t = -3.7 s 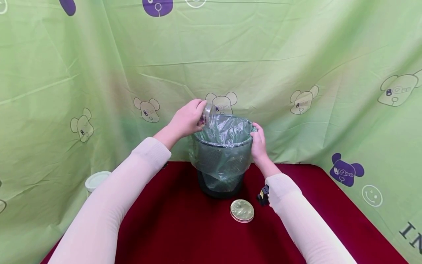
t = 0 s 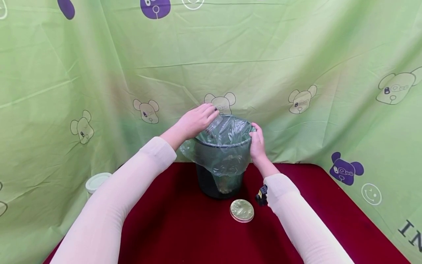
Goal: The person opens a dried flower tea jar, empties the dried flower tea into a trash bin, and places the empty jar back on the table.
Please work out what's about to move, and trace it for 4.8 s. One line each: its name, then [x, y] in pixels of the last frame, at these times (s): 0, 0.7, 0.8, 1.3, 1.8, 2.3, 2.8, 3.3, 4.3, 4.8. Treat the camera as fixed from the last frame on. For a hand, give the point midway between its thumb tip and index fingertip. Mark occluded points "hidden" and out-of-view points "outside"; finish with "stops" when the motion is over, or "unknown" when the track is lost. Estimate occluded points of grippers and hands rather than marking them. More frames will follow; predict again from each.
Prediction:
small clear plastic jar: [211, 121] [212, 121] [213, 120] [214, 120] [216, 119] [217, 119] [218, 119] [217, 119] [215, 114] [212, 110]
left hand: [216, 113] [219, 115] [220, 115] [224, 116] [228, 119] [229, 123] [230, 124] [229, 124] [225, 110] [214, 101]

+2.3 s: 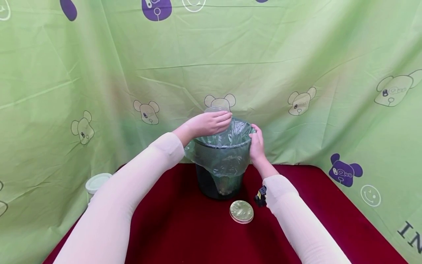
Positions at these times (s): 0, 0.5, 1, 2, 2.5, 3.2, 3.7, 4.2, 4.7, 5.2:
small clear plastic jar: [217, 120] [218, 120] [218, 120] [215, 114] [213, 111] [205, 104] [197, 103] [189, 105] [181, 109] [176, 118]
left hand: [230, 124] [230, 125] [229, 125] [225, 111] [214, 102] [205, 105] [199, 103] [194, 105] [185, 108] [180, 117]

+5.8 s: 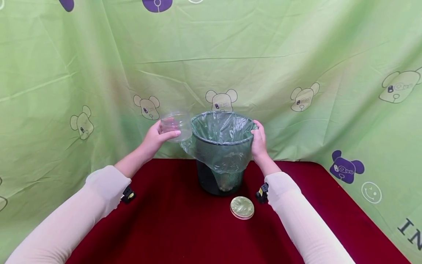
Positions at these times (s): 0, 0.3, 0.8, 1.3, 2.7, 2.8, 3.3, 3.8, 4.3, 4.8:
small clear plastic jar: [176, 127] [177, 134] [181, 149] [187, 161] [199, 192] [200, 193] [201, 196] stops
left hand: [179, 125] [180, 134] [185, 148] [190, 160] [204, 193] [204, 194] [204, 198] stops

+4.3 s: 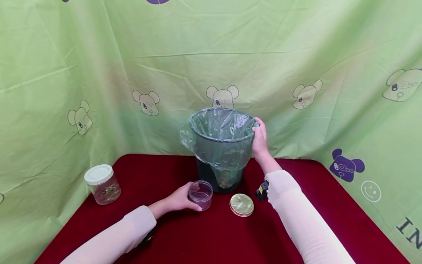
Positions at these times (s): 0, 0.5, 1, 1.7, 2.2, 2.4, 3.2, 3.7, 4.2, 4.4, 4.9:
left hand: [204, 198] [204, 198] [202, 196] [179, 168] [156, 159] [144, 155] [104, 164] [98, 175] [108, 182] [110, 183] [109, 185]

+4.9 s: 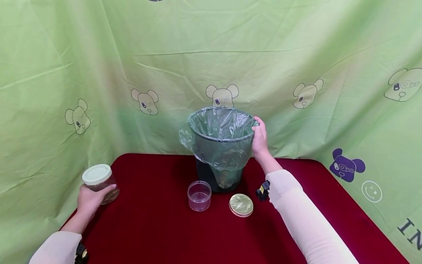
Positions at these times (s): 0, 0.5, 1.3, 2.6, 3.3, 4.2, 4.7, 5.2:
tea jar with pale lid: [101, 184] [103, 184] [129, 180] [186, 200] [207, 212] [216, 216] stops
left hand: [108, 185] [108, 184] [131, 178] [193, 198] [214, 211] [223, 216] stops
right hand: [260, 122] [261, 121] [267, 121] [261, 156] [227, 194] [220, 206] stops

